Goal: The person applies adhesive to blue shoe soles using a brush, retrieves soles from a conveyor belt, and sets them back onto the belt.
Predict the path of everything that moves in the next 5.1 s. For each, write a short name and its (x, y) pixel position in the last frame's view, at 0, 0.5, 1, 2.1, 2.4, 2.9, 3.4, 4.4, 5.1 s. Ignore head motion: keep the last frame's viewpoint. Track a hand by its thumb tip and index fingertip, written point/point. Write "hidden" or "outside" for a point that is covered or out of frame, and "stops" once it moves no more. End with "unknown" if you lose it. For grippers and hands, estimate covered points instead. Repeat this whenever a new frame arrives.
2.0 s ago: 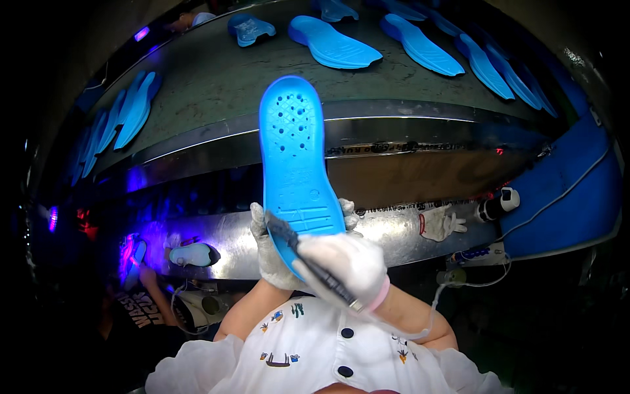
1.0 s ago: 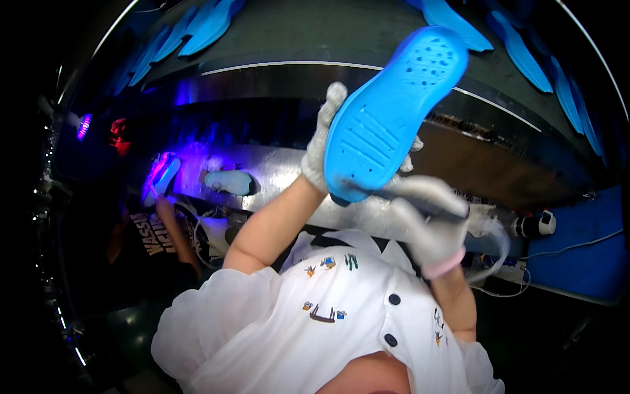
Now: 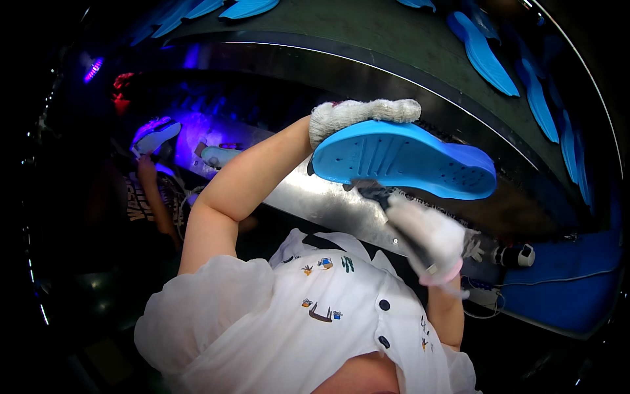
black glue brush with hose: (399, 222) (414, 224) (451, 204) (458, 230) (448, 228) (458, 225) (478, 213) (467, 198) (429, 161)
blue shoe sole: (404, 161) (387, 141) (458, 27) stops
blue shoe sole: (249, 8) (249, 8) (249, 8) (249, 8) (260, 3) outside outside (298, 61) (374, 113)
left hand: (411, 101)/(413, 130) (368, 71)/(385, 100) (422, 66)/(429, 77) (451, 25)/(435, 22) (324, 4)/outside (310, 8)/outside (263, 17)/(256, 5) (261, 62)/(316, 69) (304, 118)/(385, 128)
right hand: (395, 228)/(390, 213) (405, 235)/(403, 213) (433, 215)/(451, 197) (448, 235)/(460, 224) (437, 225)/(447, 218) (457, 225)/(460, 221) (479, 219)/(482, 210) (478, 207)/(472, 199) (397, 163)/(410, 147)

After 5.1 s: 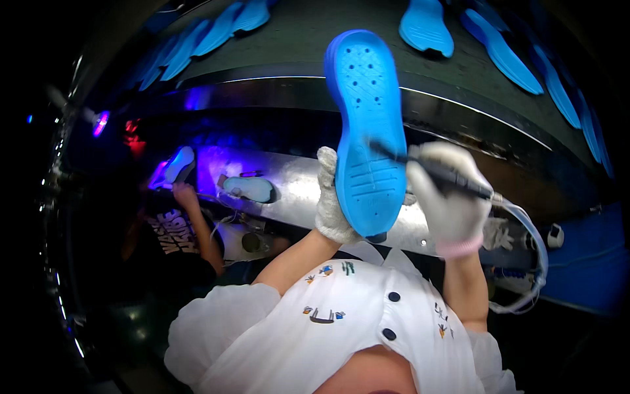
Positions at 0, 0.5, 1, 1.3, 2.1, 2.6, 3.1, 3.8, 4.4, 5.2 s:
black glue brush with hose: (433, 171) (385, 212) (420, 177) (417, 182) (416, 213) (430, 213) (403, 238) (469, 179) (495, 198) (459, 108)
blue shoe sole: (368, 136) (362, 129) (376, 115) (405, 124) (401, 155) (384, 143) (392, 134) (392, 31) outside hidden
blue shoe sole: (252, 14) (252, 14) (252, 14) (252, 14) (252, 14) (252, 14) (252, 14) (252, 14) (291, 19) (405, 145)
left hand: (307, 149)/(388, 141) (316, 149)/(395, 136) (311, 112)/(395, 107) (338, 94)/(413, 115) (388, 107)/(401, 122) (355, 87)/(379, 102) (335, 81)/(375, 94) outside (281, 55)/(277, 47) (322, 135)/(408, 132)
right hand: (402, 179)/(411, 161) (383, 205)/(384, 192) (408, 197)/(417, 179) (410, 201)/(411, 185) (415, 219)/(408, 202) (433, 214)/(422, 202) (394, 243)/(385, 228) (458, 187)/(468, 169) (491, 197)/(492, 190) (442, 116)/(450, 109)

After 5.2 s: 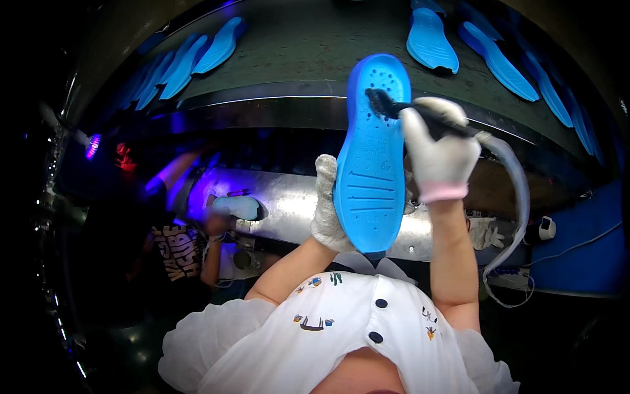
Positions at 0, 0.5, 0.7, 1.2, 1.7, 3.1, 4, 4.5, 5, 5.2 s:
black glue brush with hose: (425, 114) (384, 210) (421, 177) (383, 246) (385, 236) (404, 238) (458, 199) (463, 215) (476, 204) (468, 197)
blue shoe sole: (372, 158) (376, 160) (384, 164) (366, 151) (387, 166) (341, 177) (368, 37) (364, 47) stops
blue shoe sole: (219, 46) (219, 46) (219, 46) (219, 46) (219, 46) (219, 46) (219, 46) (242, 37) (253, 106) (271, 126)
left hand: (295, 154)/(379, 144) (312, 165)/(390, 154) (304, 159)/(394, 155) (305, 132)/(387, 133) (343, 113)/(391, 134) (353, 121)/(365, 115) (318, 31)/(395, 50) (234, 63)/(226, 62) (194, 142)/(226, 121) (232, 122)/(311, 115)
right hand: (408, 124)/(417, 116) (371, 202)/(374, 192) (409, 183)/(415, 171) (375, 243)/(373, 233) (383, 241)/(372, 231) (404, 241)/(395, 232) (453, 213)/(466, 193) (457, 217)/(459, 209) (479, 200)/(474, 192) (475, 197)/(470, 188)

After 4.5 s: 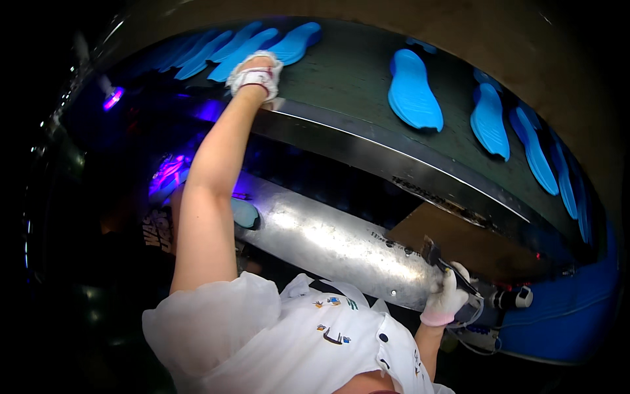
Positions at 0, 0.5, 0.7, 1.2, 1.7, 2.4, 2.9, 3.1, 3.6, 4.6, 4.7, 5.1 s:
black glue brush with hose: (451, 272) (466, 264) (460, 257) (387, 210) (430, 237) (407, 245) (374, 276) (352, 286) (379, 278) (358, 260) (355, 258) (403, 246)
blue shoe sole: (293, 44) (292, 120) (305, 147) (355, 181) (382, 205) (369, 188) (384, 195) (386, 213) (379, 223) (387, 190) stops
left hand: (277, 67)/(270, 64) (225, 136)/(260, 125) (266, 129)/(344, 148) (301, 177)/(368, 177) (343, 205)/(401, 214) (320, 170)/(394, 185) (355, 152)/(399, 187) (370, 171)/(383, 179) (380, 181)/(389, 202) (353, 144)/(384, 155) (351, 144)/(384, 153) (356, 145)/(403, 172)
right hand: (445, 273)/(449, 265) (469, 261)/(466, 252) (466, 258)/(464, 248) (378, 206)/(387, 197) (408, 230)/(421, 217) (382, 259)/(394, 246) (365, 277)/(365, 266) (358, 285)/(347, 278) (371, 282)/(367, 267) (360, 272)/(356, 257) (358, 275)/(354, 260) (397, 244)/(407, 230)

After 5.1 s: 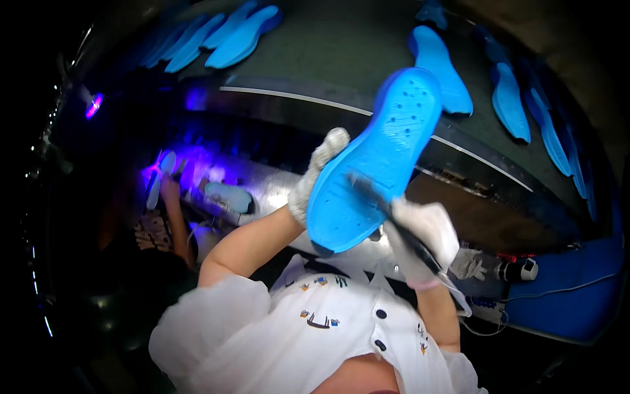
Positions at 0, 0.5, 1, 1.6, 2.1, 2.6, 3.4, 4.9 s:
black glue brush with hose: (399, 225) (437, 228) (445, 222) (453, 217) (443, 212) (401, 182) (410, 229) (358, 268)
blue shoe sole: (374, 163) (378, 1) stops
blue shoe sole: (243, 37) (243, 37) (254, 30) (300, 98) (294, 91) (370, 148) (388, 173) (397, 179)
left hand: (338, 117)/(395, 142) (283, 28)/(284, 10) (215, 65)/(216, 56) (201, 140)/(232, 117) (233, 101)/(317, 102) (318, 176)/(378, 156) (319, 189)/(395, 179) (330, 133)/(402, 158)
right hand: (392, 222)/(401, 207) (429, 234)/(435, 219) (439, 224)/(444, 213) (457, 215)/(454, 207) (447, 214)/(443, 206) (392, 170)/(404, 161) (401, 223)/(412, 212) (360, 261)/(358, 250)

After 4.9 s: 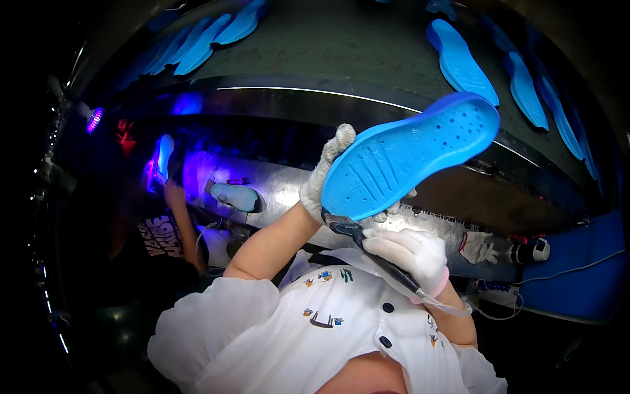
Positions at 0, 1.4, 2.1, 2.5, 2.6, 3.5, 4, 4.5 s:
black glue brush with hose: (374, 251) (432, 232) (382, 229) (391, 257) (421, 223) (447, 220) (454, 210) (459, 199)
blue shoe sole: (406, 158) (393, 157) (425, 105) (399, 75) (371, 35) (382, 33) stops
blue shoe sole: (239, 24) (239, 24) (239, 24) (239, 24) (239, 24) (258, 11) (268, 28) (284, 105)
left hand: (337, 121)/(407, 142) (343, 102)/(368, 109) (312, 87)/(403, 95) (308, 55)/(410, 73) (306, 44)/(404, 64) (291, 23)/(279, 10) (266, 67)/(257, 59) (237, 109)/(314, 107)
right hand: (375, 244)/(372, 233) (435, 233)/(432, 218) (372, 233)/(375, 214) (371, 253)/(374, 234) (406, 236)/(412, 216) (442, 223)/(446, 210) (453, 208)/(453, 199) (463, 199)/(458, 193)

